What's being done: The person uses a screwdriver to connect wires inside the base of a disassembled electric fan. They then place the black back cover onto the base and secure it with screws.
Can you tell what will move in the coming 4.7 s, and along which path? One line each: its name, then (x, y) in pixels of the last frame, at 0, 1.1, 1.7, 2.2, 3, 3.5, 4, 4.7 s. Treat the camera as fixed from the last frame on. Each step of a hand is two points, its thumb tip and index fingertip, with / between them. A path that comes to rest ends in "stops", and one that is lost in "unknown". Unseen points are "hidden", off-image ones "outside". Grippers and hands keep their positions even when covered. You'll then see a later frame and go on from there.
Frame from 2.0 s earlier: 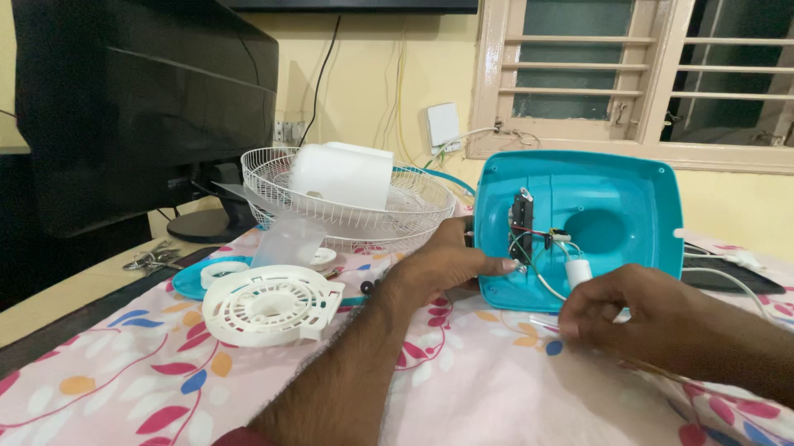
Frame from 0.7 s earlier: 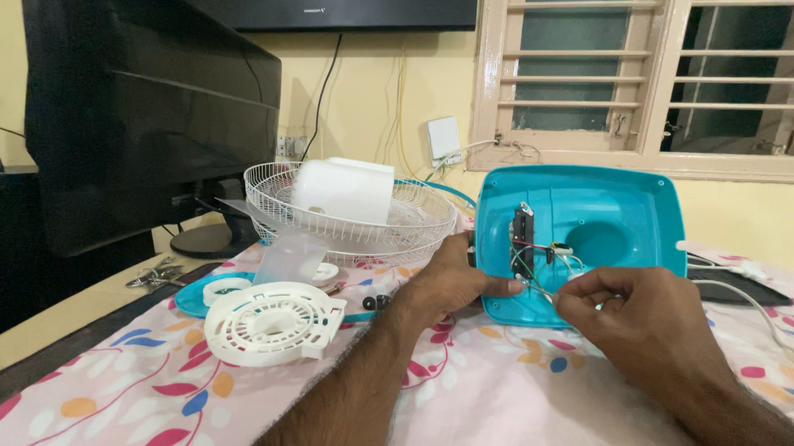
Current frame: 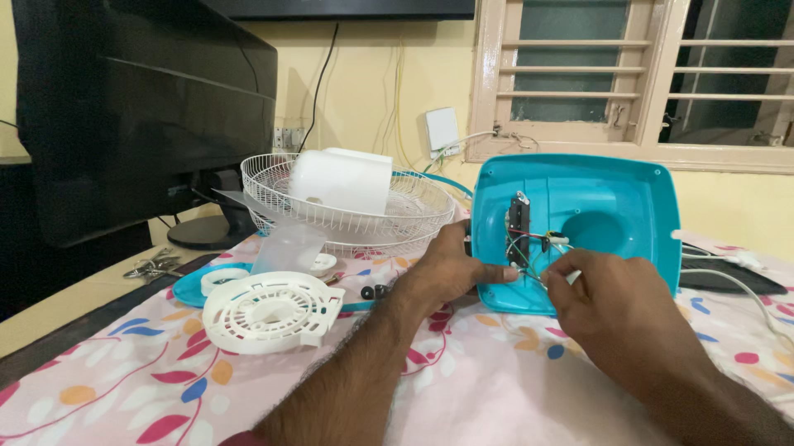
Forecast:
right hand: (552, 282)/(559, 286) (546, 282)/(567, 296) (546, 280)/(556, 284) (548, 290)/(558, 271) (567, 311)/(591, 307) (569, 269)/(592, 302) (566, 306)/(579, 292) (549, 311)/(575, 285)

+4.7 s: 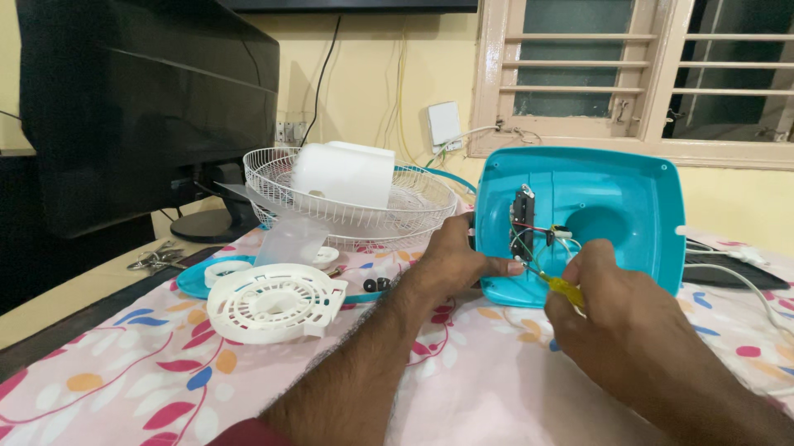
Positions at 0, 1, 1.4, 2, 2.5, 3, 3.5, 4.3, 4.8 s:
yellow-handled screwdriver: (558, 285) (552, 282) (549, 278) (548, 280) (555, 278) (559, 277) (554, 278) (558, 282) (541, 268)
left hand: (519, 272)/(493, 227) (514, 274)/(488, 230) (516, 271)/(487, 227) (513, 272)/(488, 225) (500, 246)/(488, 232) stops
right hand: (550, 305)/(578, 279) (547, 298)/(567, 289) (561, 267)/(575, 307) (551, 291)/(576, 312) (558, 291)/(581, 283) (549, 288)/(587, 283) (555, 289)/(582, 292) (558, 305)/(581, 294) (551, 250)/(585, 282)

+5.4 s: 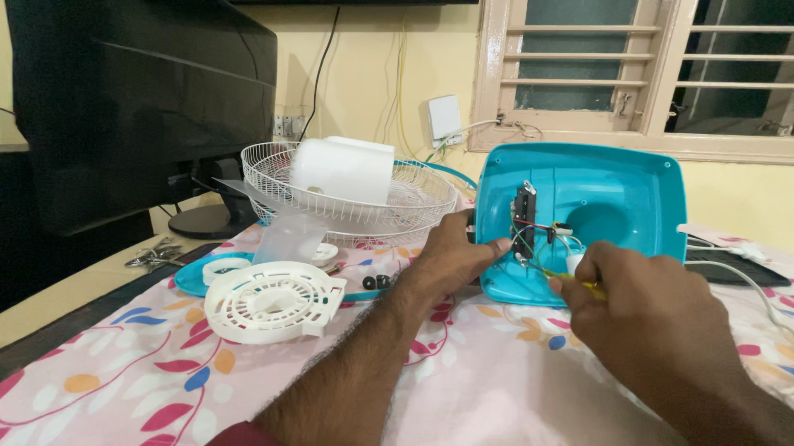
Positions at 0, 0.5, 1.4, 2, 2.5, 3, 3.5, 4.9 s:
yellow-handled screwdriver: (560, 279) (561, 280) (556, 280) (565, 281) (566, 195) (573, 197) (569, 197) (572, 192)
left hand: (507, 244)/(489, 225) (507, 243)/(494, 225) (509, 246)/(494, 226) (511, 244)/(494, 225) (503, 219)/(489, 206) (527, 204)/(504, 194) stops
right hand: (555, 287)/(591, 298) (573, 296)/(607, 315) (550, 284)/(579, 298) (582, 276)/(581, 298) (576, 197)/(591, 199) (578, 199)/(594, 204) (561, 199)/(588, 200) (577, 169)/(599, 226)

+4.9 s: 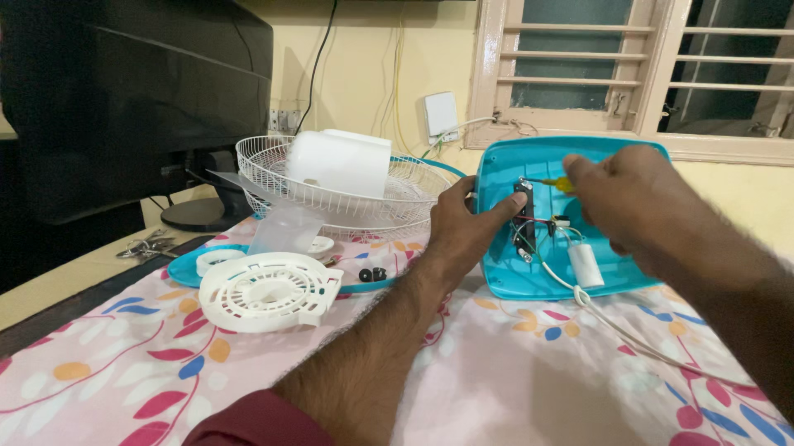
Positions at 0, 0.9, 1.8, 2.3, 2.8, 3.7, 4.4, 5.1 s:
yellow-handled screwdriver: (563, 185) (547, 180) (565, 178) (559, 182) (546, 179) (572, 181) (570, 197) (563, 273)
left hand: (522, 199)/(496, 189) (524, 200)/(497, 189) (526, 202)/(491, 189) (525, 201)/(495, 191) (525, 203)/(491, 191) (528, 203)/(491, 185) (525, 205)/(483, 190) (528, 256)/(506, 226)
right hand: (568, 162)/(589, 219) (565, 180)/(596, 200) (565, 182)/(585, 187) (565, 165)/(586, 206) (553, 179)/(586, 175) (563, 191)/(592, 180) (570, 184)/(582, 217) (575, 285)/(591, 307)

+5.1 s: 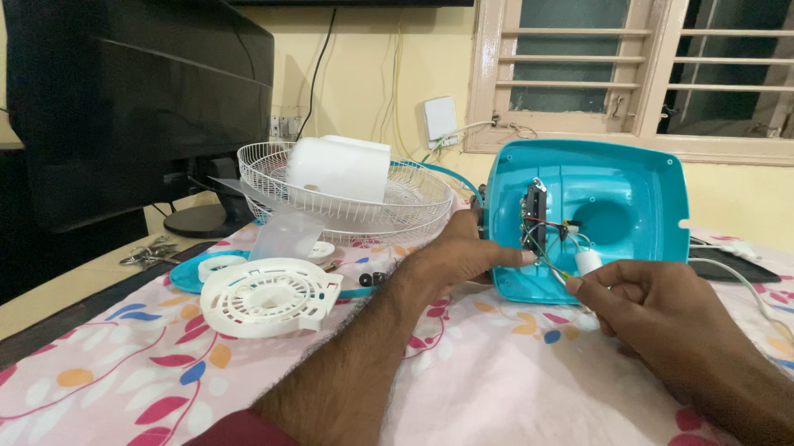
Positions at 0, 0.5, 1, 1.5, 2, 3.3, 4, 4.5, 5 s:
teal plastic fan base: (587, 222) (587, 222) (582, 223) (583, 221) (562, 219) (551, 221) (555, 220) stops
yellow-handled screwdriver: (564, 278) (563, 279) (558, 274) (566, 277) (603, 252) (603, 235) (607, 205) (597, 209) (584, 212)
white cylindrical capacitor: (589, 263) (589, 263) (589, 263) (589, 263) (589, 263) (575, 224) (567, 216) (565, 224) (550, 226)
left hand: (529, 261)/(507, 232) (527, 257)/(502, 234) (526, 258)/(508, 232) (525, 257)/(508, 228) (489, 241)/(465, 217) (473, 237)/(441, 212) (465, 234)/(447, 212) (472, 237)/(449, 212) (477, 241)/(447, 215)
right hand: (576, 290)/(592, 311) (574, 293)/(592, 308) (554, 278)/(568, 292) (580, 274)/(560, 283) (595, 250)/(614, 293) (579, 248)/(599, 218) (572, 228)/(568, 201) (568, 238)/(569, 210) (557, 242)/(562, 214)

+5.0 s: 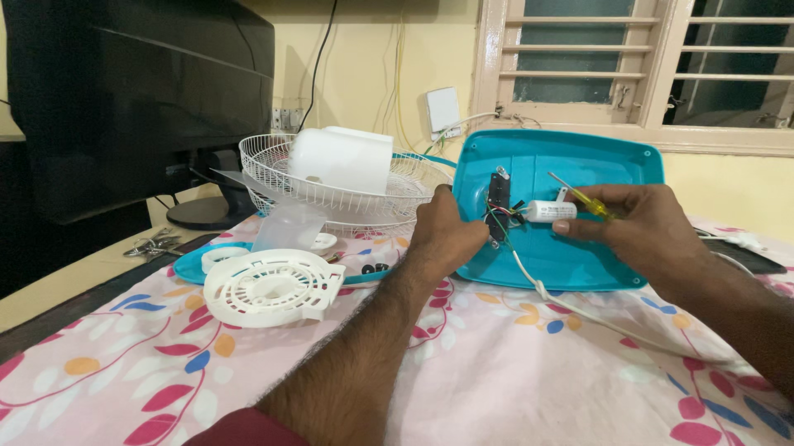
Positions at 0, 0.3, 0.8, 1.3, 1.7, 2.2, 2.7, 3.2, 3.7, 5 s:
yellow-handled screwdriver: (587, 201) (605, 193) (606, 190) (572, 162) (579, 194) (586, 193) (580, 196) (582, 200) (584, 195) (581, 204)
white cylindrical capacitor: (552, 212) (562, 204) (565, 202) (552, 186) (541, 187) (547, 198) (544, 204) (543, 207) (555, 219) (546, 227)
left hand: (478, 231)/(449, 205) (481, 231)/(452, 204) (486, 200)/(470, 161) (543, 200)/(530, 195) (544, 191)/(518, 197) (544, 211)/(533, 188) (542, 215)/(541, 185) (532, 191)/(549, 184) (497, 176)/(492, 125) (516, 233)/(509, 219)
right hand: (559, 231)/(565, 203) (570, 224)/(587, 201) (579, 188)/(590, 214) (574, 165)/(567, 187) (557, 203)/(552, 192) (563, 204)/(562, 195) (560, 205)/(561, 206) (562, 220)/(565, 207) (575, 200)/(567, 212) (565, 216)/(565, 200)

